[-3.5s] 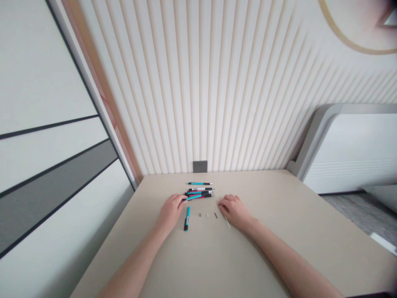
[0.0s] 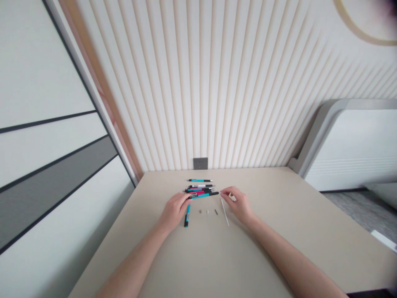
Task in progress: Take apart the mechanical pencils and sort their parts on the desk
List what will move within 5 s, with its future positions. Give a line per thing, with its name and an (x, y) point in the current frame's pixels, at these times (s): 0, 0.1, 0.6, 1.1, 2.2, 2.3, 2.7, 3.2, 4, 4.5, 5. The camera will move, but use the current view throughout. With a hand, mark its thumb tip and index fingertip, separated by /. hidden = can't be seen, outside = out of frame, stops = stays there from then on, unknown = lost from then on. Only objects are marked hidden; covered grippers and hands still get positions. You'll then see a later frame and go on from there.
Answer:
turquoise pencil barrel: (199, 196) (198, 195) (193, 190) (193, 190) (194, 192) (194, 192) (202, 200) (202, 199) (203, 200) stops
black pencil grip: (214, 194) (213, 192) (206, 186) (206, 188) (207, 190) (207, 190) (216, 200) (216, 199) (217, 199) stops
silver cone tip: (220, 193) (222, 193) hidden hidden hidden (203, 210) stops
left hand: (191, 201)/(193, 198) (189, 199)/(192, 197) (184, 196)/(187, 193) (185, 196)/(187, 193) (186, 197)/(189, 193) (186, 197)/(189, 193) (192, 202)/(196, 198) (192, 203)/(197, 198) stops
right hand: (223, 194)/(221, 194) (224, 194)/(222, 193) (215, 211)/(209, 211) (208, 207)/(203, 202) (203, 213)/(198, 205) (206, 209)/(200, 202) (223, 197)/(217, 196) (221, 199)/(221, 207) (219, 202)/(218, 196) (219, 202)/(216, 202) (216, 203)/(214, 203)

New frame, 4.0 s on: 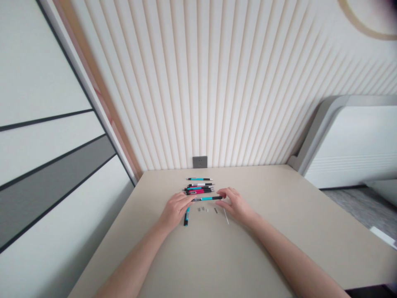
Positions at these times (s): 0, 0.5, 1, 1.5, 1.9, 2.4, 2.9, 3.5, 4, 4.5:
black pencil grip: (217, 198) (217, 199) (217, 200) (221, 200) (222, 203) (230, 197) (236, 193) stops
thin white refill tube: hidden hidden hidden (214, 199) (214, 200) (226, 191) stops
right hand: (219, 201)/(217, 195) (219, 201)/(216, 201) (216, 202)/(214, 202) (217, 201)/(214, 202) (216, 203)/(213, 206) (231, 191)/(229, 195) (231, 193)/(228, 193) (231, 187)/(228, 188) (208, 207)/(204, 207) (207, 210)/(203, 214)

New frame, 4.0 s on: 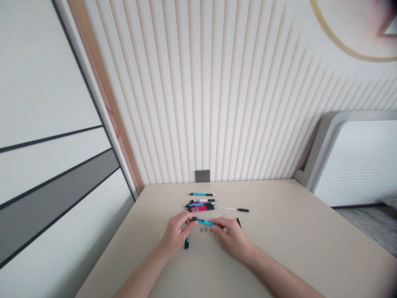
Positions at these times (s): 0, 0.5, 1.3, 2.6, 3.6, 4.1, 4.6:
turquoise pencil barrel: (203, 222) (202, 224) (185, 206) (180, 226) (182, 233) (186, 231) (183, 230)
small white plastic piece: hidden hidden (230, 202) (221, 223) (214, 230) stops
left hand: (196, 222)/(199, 219) (194, 220)/(196, 217) (178, 211)/(180, 210) (177, 233)/(181, 230) (181, 247)/(187, 237) (181, 242)/(188, 236) (182, 246)/(183, 238)
right hand: (212, 227)/(207, 226) (210, 231)/(206, 235) (232, 205)/(228, 202) (222, 223)/(220, 225) (216, 232)/(216, 234) (216, 232)/(215, 233) (217, 232)/(214, 231)

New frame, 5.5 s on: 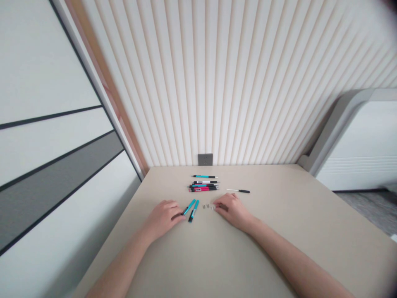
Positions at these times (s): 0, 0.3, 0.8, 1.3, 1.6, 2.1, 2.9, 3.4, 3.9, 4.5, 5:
black pencil grip: (244, 191) (244, 191) (244, 191) (244, 191) (241, 191) (243, 191) hidden hidden (232, 198) (240, 193) (239, 201)
thin white refill tube: (233, 190) (233, 190) (233, 190) (231, 189) (230, 189) (232, 190) (212, 202) (212, 204) (209, 196) (229, 194) (234, 209)
left hand: (185, 217)/(183, 217) (184, 214)/(181, 217) (185, 214)/(190, 207) (190, 224)/(198, 218) (193, 225)/(198, 219) (194, 225)/(198, 218) (205, 212)/(209, 202) (203, 209)/(206, 209) (199, 204)/(203, 203) (207, 207)/(210, 200) (208, 207)/(210, 208)
right hand: (217, 209)/(214, 207) (217, 209)/(214, 207) (218, 207)/(215, 204) (219, 203)/(217, 202) (234, 188)/(231, 189) (240, 191)/(238, 191) (222, 204)/(216, 203) (225, 205)/(215, 202) (224, 196)/(220, 199) (229, 190)/(231, 199) (234, 202)/(240, 211)

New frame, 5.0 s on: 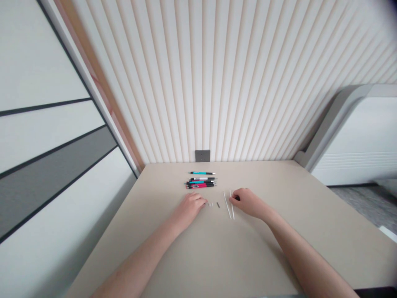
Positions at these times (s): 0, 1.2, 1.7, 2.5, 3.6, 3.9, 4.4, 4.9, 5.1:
black pencil grip: (237, 198) (225, 205) (224, 206) (231, 200) (228, 205) (228, 202) stops
thin white refill tube: (232, 205) hidden hidden (231, 216) stops
left hand: (205, 204)/(207, 205) (205, 204)/(208, 207) (205, 205)/(208, 205) (199, 201)/(202, 199) (189, 196)/(191, 196) stops
right hand: (232, 198)/(237, 207) (220, 207)/(215, 205) (221, 207)/(220, 210) (226, 201)/(228, 206) (222, 209)/(218, 206) (221, 206)/(219, 201) (225, 204)/(227, 207) (225, 207)/(221, 203) (225, 208)/(219, 202)

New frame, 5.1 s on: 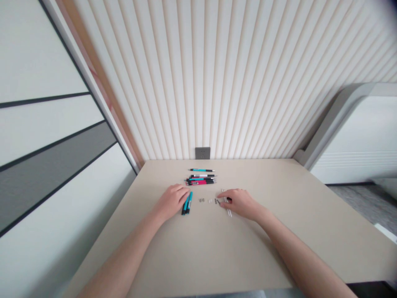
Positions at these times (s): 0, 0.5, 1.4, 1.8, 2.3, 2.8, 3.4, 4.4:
black pencil grip: (228, 199) (226, 200) (227, 199) (226, 199) (240, 180) (239, 185) (241, 197) (238, 196)
left hand: (189, 194)/(192, 193) (189, 194)/(192, 194) (189, 194)/(192, 193) (189, 195)/(193, 193) (189, 195)/(193, 193) (191, 199)/(195, 196) (189, 198)/(194, 196) (181, 189)/(186, 185)
right hand: (223, 204)/(217, 198) (219, 204)/(215, 198) (220, 203)/(217, 199) (219, 203)/(217, 200) (241, 180)/(234, 174) (236, 180)/(236, 178) (237, 191)/(241, 195) (240, 180)/(239, 184)

